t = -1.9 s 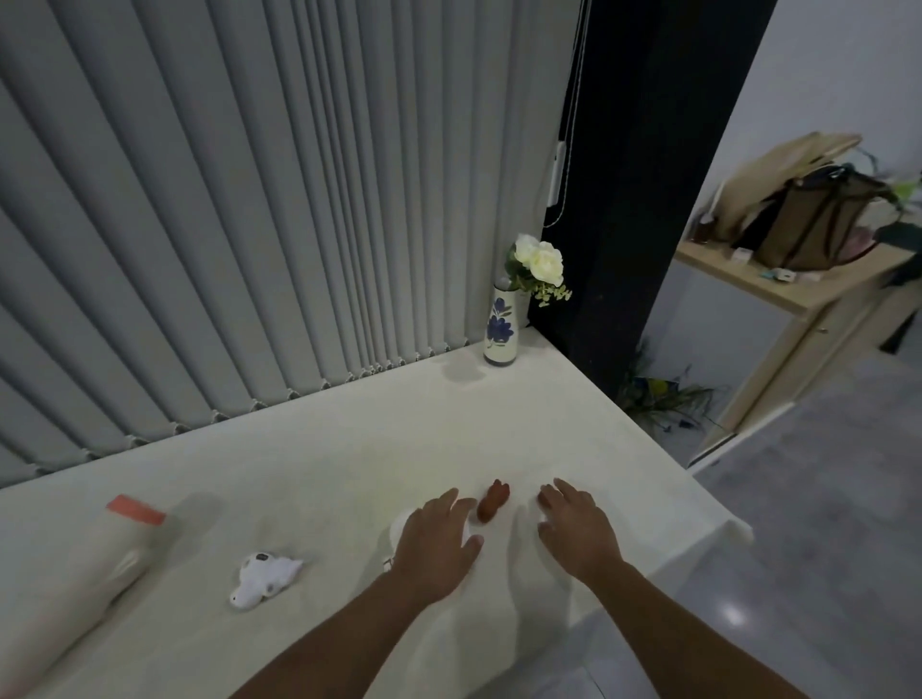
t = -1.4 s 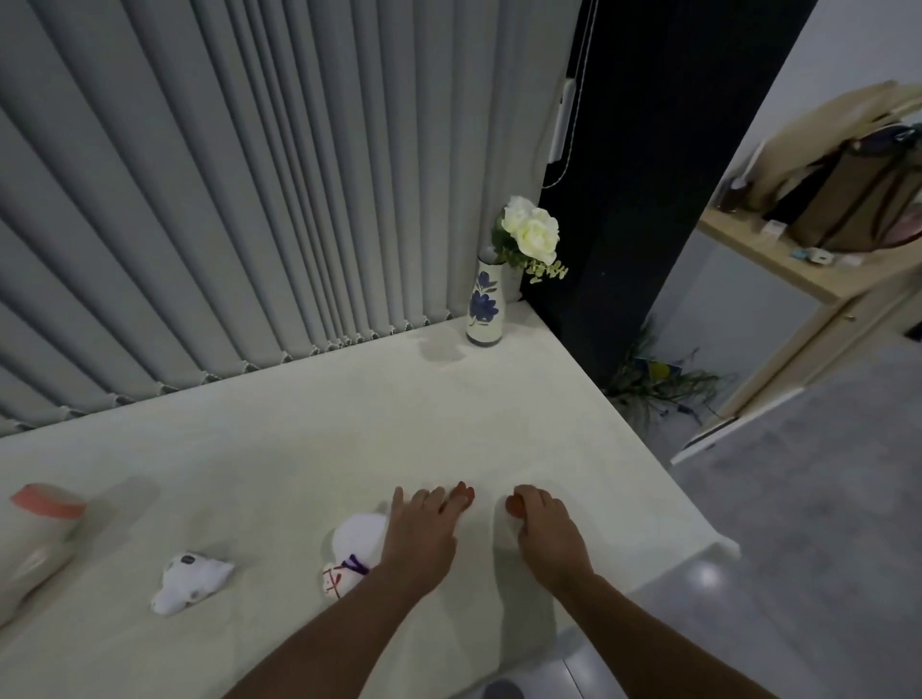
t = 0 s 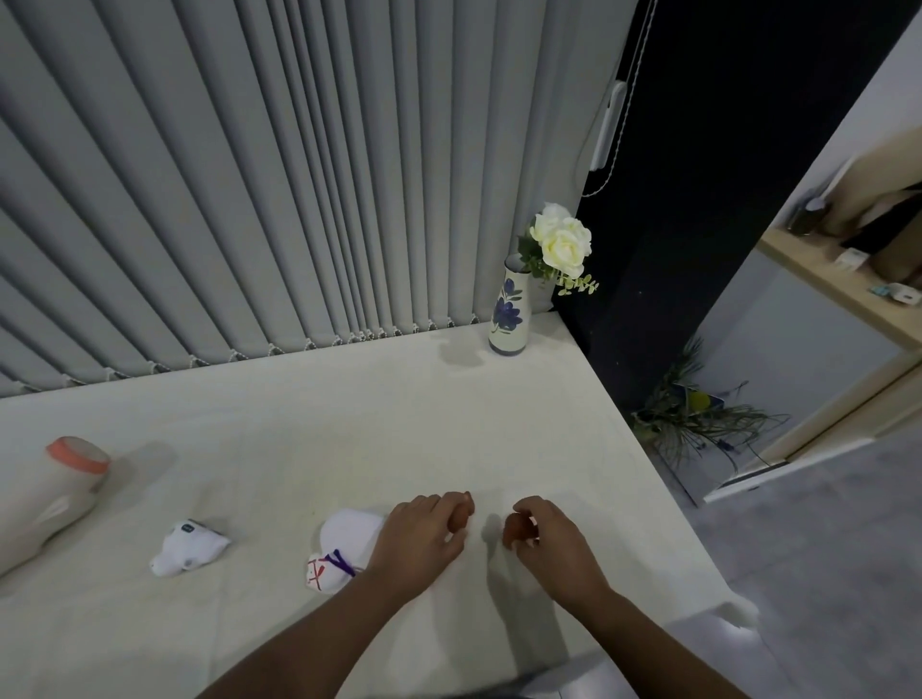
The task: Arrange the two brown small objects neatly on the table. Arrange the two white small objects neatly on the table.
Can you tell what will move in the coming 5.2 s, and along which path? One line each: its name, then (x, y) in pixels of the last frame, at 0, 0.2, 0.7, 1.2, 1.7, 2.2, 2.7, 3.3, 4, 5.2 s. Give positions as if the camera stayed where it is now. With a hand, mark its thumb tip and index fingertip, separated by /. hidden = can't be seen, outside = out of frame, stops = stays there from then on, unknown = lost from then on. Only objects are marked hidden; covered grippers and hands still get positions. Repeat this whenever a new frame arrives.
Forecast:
small brown figurine: (460, 513) (460, 518) (467, 510) (476, 489) (492, 492) stops
small brown figurine: (516, 529) (514, 530) (532, 502) (536, 482) (529, 490) stops
small white spotted figurine: (189, 548) (189, 548) (189, 548) (189, 548) (189, 548) (189, 548) (189, 548) (189, 548) (189, 548) (206, 531)
white cat figurine with purple ribbon: (343, 549) (343, 549) (343, 549) (343, 549) (343, 549) (343, 549) (343, 549) (343, 549) (343, 549) (339, 525)
left hand: (466, 523)/(467, 500) (467, 529)/(467, 505) (473, 521)/(475, 498) (478, 494)/(485, 459) (492, 484)/(499, 460) (497, 487)/(499, 472) (490, 497)/(491, 470) (441, 494)/(439, 467) (226, 574)/(230, 545) (191, 556)/(199, 523)
right hand: (521, 541)/(512, 520) (522, 542)/(519, 532) (528, 514)/(523, 482) (529, 493)/(531, 481) (519, 498)/(527, 485) (521, 503)/(527, 492) (540, 519)/(530, 490) (493, 535)/(501, 480) (326, 603)/(332, 545) (307, 554)/(331, 536)

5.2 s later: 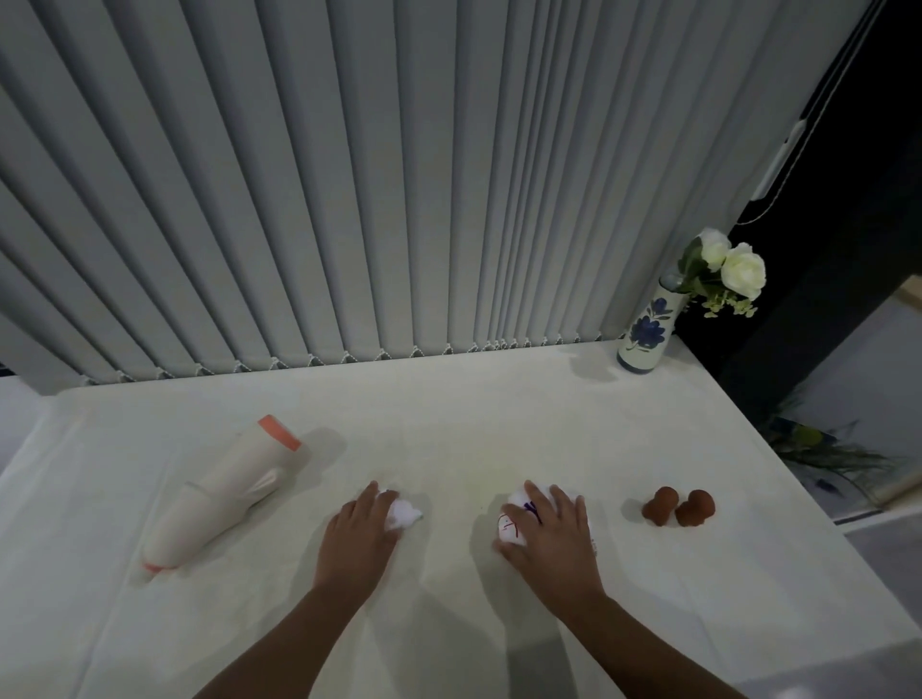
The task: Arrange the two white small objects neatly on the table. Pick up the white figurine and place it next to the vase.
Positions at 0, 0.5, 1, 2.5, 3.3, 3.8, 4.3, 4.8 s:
small white spotted figurine: (398, 513) (424, 502) (493, 471) (534, 454) (534, 451) (532, 459) stops
white cat figurine with purple ribbon: (521, 519) (528, 506) (566, 477) (572, 484) (570, 480) (574, 478) (609, 483) (609, 483)
left hand: (395, 534)/(392, 504) (429, 510)/(412, 493) (508, 471)/(486, 459) (556, 460)/(538, 446) (559, 456)/(537, 439) (528, 459)/(510, 417) (391, 455)/(375, 438) (194, 509)/(179, 489)
right hand: (501, 543)/(511, 529) (530, 519)/(523, 499) (570, 481)/(576, 481) (577, 473)/(580, 471) (582, 472)/(583, 466) (587, 464)/(585, 419) (487, 469)/(484, 423) (303, 515)/(300, 461)

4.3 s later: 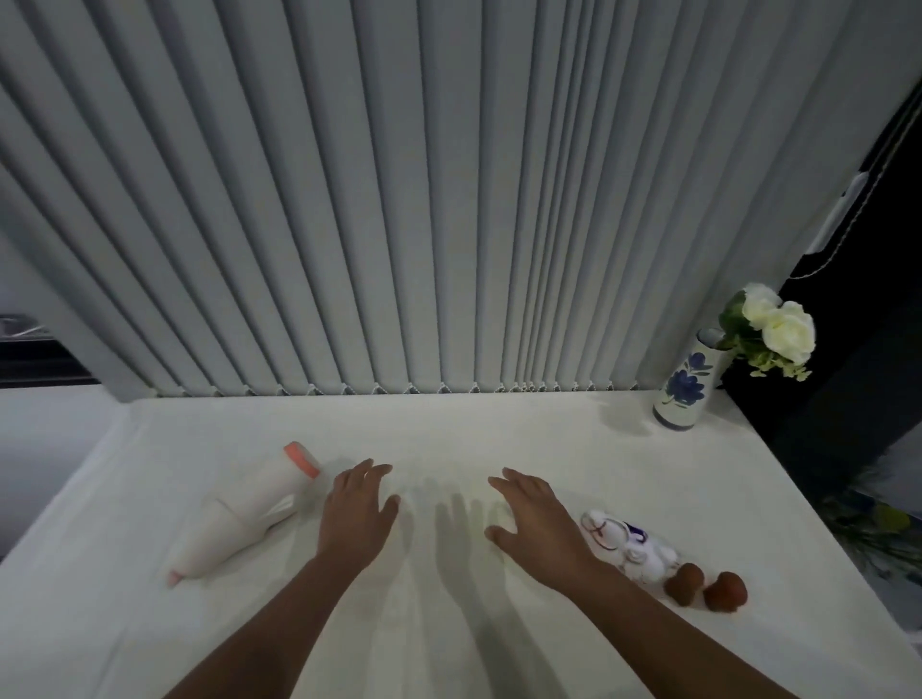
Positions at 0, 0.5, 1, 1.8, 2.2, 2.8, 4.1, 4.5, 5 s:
tall white and pink doll figurine: (242, 513) (242, 513) (242, 497) (250, 505) (249, 484) (243, 472) (268, 439) (341, 433) (431, 452)
left hand: (395, 496)/(384, 477) (213, 527)/(204, 506) (224, 515)/(212, 499) (228, 553)/(234, 488) (220, 507)/(234, 471) (227, 498)/(233, 446) (263, 449)/(263, 416) (335, 440)/(339, 410) (428, 451)/(430, 423)
right hand: (487, 523)/(490, 473) (306, 546)/(311, 492) (250, 555)/(251, 483) (244, 535)/(253, 457) (250, 505)/(265, 449) (247, 443)/(247, 441) (277, 428)/(269, 412) (351, 420)/(342, 408) (445, 433)/(431, 423)

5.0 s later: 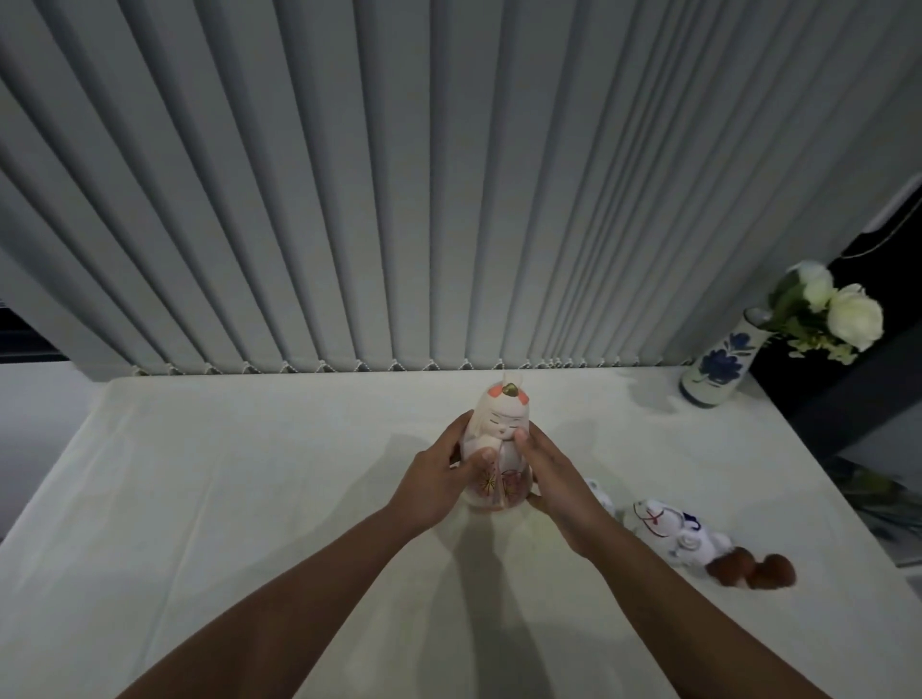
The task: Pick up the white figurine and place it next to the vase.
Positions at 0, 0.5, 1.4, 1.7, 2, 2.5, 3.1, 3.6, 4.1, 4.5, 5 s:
tall white and pink doll figurine: (497, 447) (536, 431) (546, 436) (546, 438) (542, 439) (537, 433) (535, 429) (601, 391) (670, 359) (681, 349) (679, 344)
left hand: (496, 447)/(492, 414) (534, 432)/(529, 405) (551, 446)/(522, 410) (548, 467)/(512, 414) (538, 477)/(508, 415) (534, 476)/(507, 412) (535, 471)/(514, 408) (597, 433)/(572, 374) (667, 395)/(643, 342) (676, 381)/(660, 334) (672, 375)/(658, 330)
right hand: (516, 428)/(497, 416) (556, 407)/(532, 403) (574, 421)/(554, 413) (559, 457)/(562, 413) (550, 468)/(549, 417) (550, 468)/(547, 418) (543, 459)/(541, 413) (611, 414)/(614, 370) (677, 383)/(680, 344) (692, 377)/(694, 335) (683, 360)/(699, 326)

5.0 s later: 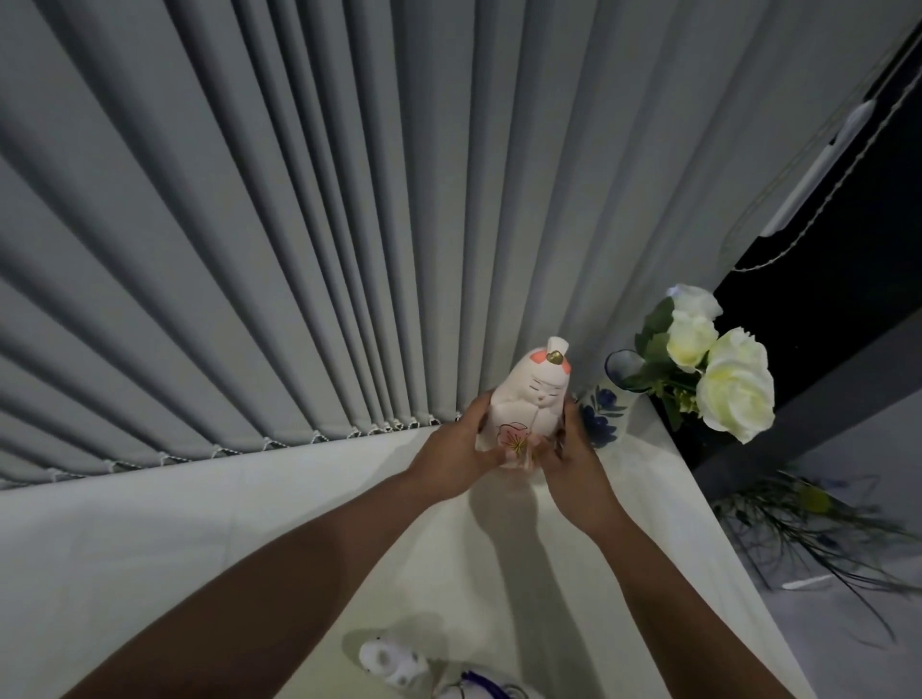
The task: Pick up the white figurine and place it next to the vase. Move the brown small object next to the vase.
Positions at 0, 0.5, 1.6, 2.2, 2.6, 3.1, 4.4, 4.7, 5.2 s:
small brown figurine: outside outside outside outside outside outside (637, 512) stops
small brown figurine: outside outside outside outside outside outside (660, 505) stops
left hand: (516, 454)/(502, 386) (515, 449)/(503, 386) (514, 669)/(504, 581) outside outside outside (647, 516)/(626, 508) (646, 511)/(624, 506) (646, 517)/(628, 497)
right hand: (529, 433)/(547, 384) (533, 433)/(553, 389) (573, 649)/(588, 586) outside outside outside (673, 517)/(654, 492) (667, 516)/(649, 489) (670, 520)/(653, 498)

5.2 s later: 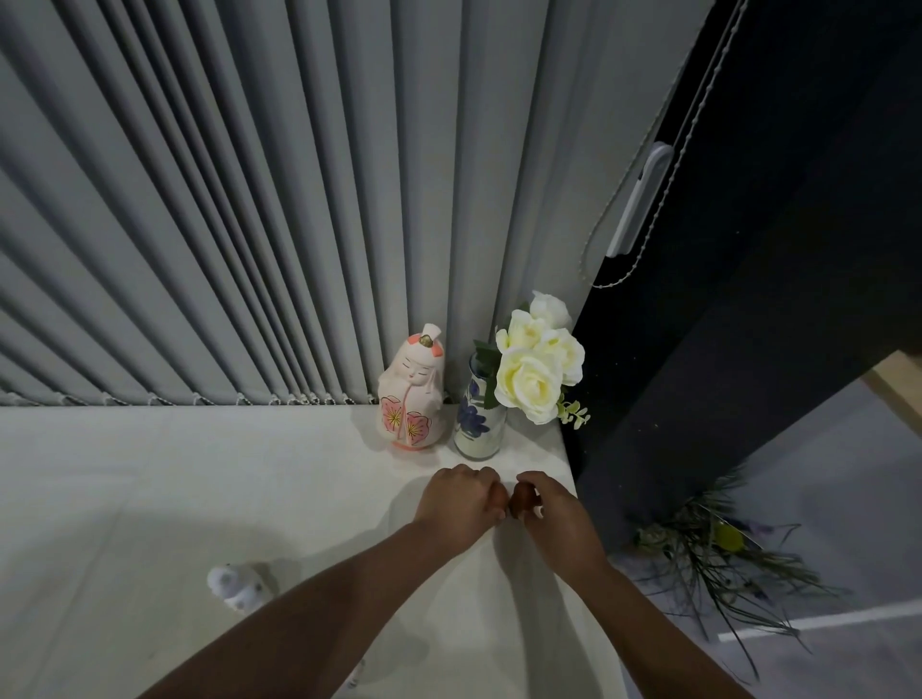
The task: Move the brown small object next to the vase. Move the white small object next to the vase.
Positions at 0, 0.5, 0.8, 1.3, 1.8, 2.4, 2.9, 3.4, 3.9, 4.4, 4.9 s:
small white spotted figurine: (238, 587) (238, 587) (238, 587) (238, 587) (242, 591) (248, 596) (257, 590) (271, 545) (335, 474) (351, 455) (353, 457)
white cat figurine with purple ribbon: (354, 673) (354, 673) (354, 673) (354, 673) (354, 673) (298, 625) (306, 624) (341, 565) (393, 491) (403, 480) (406, 480)
left hand: (498, 503)/(492, 485) (494, 503)/(486, 481) (478, 509)/(478, 479) (413, 547)/(415, 503) (279, 590)/(288, 563) (217, 615)/(249, 565) (221, 597)/(249, 558) (247, 545)/(269, 512) (314, 469)/(330, 443) (326, 451)/(343, 426) (329, 451)/(345, 425)
right hand: (526, 511)/(515, 489) (528, 513)/(517, 483) (529, 521)/(516, 490) (479, 583)/(471, 535) (321, 659)/(350, 598) (238, 662)/(286, 608) (263, 649)/(285, 612) (308, 581)/(321, 550) (372, 495)/(380, 466) (386, 479)/(396, 452) (388, 479)/(400, 452)

